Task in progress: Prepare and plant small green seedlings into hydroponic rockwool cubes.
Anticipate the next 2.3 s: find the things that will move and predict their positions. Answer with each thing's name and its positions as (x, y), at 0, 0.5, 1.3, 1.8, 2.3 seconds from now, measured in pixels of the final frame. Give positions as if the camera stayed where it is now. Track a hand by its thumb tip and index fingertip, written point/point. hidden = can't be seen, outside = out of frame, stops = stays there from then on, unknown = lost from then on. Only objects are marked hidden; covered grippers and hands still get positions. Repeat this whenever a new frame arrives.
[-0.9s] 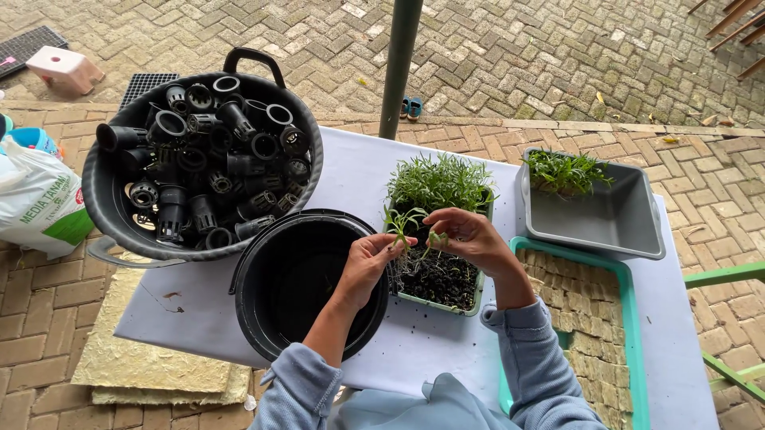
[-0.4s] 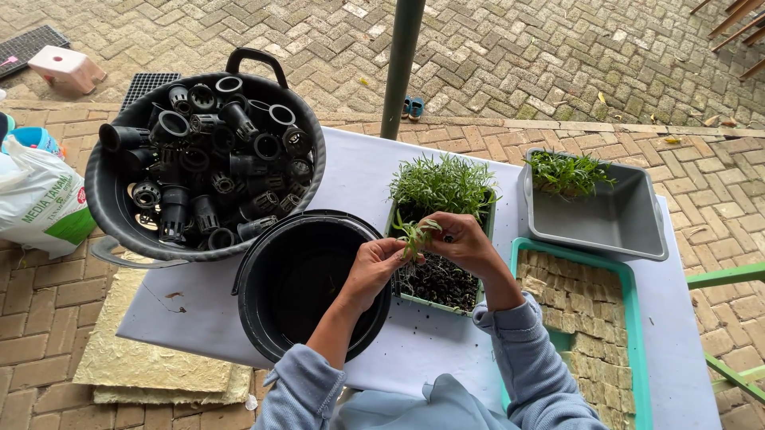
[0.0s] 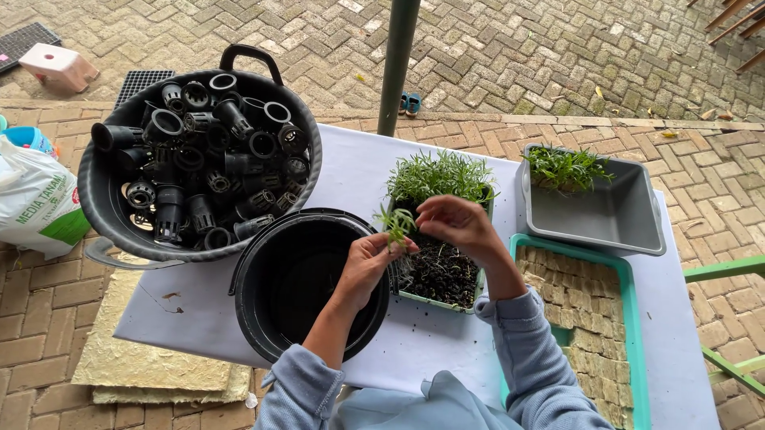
small green seedling: hidden hidden hidden (418, 200) (437, 231)
right hand: (424, 230)/(419, 214) (405, 208)/(405, 199) (411, 194)/(413, 194) (421, 186)/(419, 187) (438, 238)/(435, 236)

